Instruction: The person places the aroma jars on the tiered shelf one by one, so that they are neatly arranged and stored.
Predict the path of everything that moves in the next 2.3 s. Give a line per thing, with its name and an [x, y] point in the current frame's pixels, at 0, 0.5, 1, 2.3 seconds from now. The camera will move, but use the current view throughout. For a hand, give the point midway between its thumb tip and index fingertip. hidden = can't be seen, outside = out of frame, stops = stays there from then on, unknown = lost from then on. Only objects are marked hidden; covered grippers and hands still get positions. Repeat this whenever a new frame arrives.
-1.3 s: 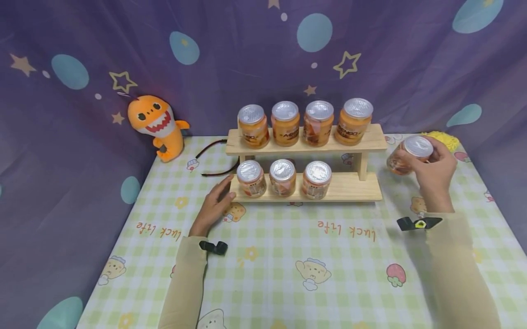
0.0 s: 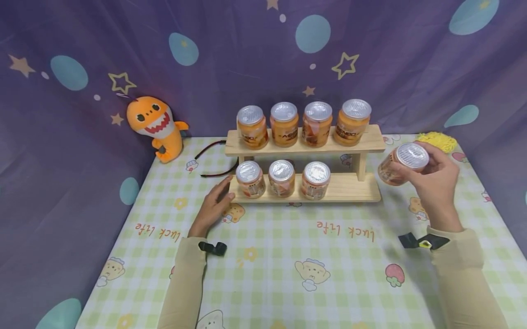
orange aroma jar with silver lid: [403, 164] [387, 170] [371, 174] [356, 179]
right hand: [396, 154] [379, 161] [363, 166] [348, 171]

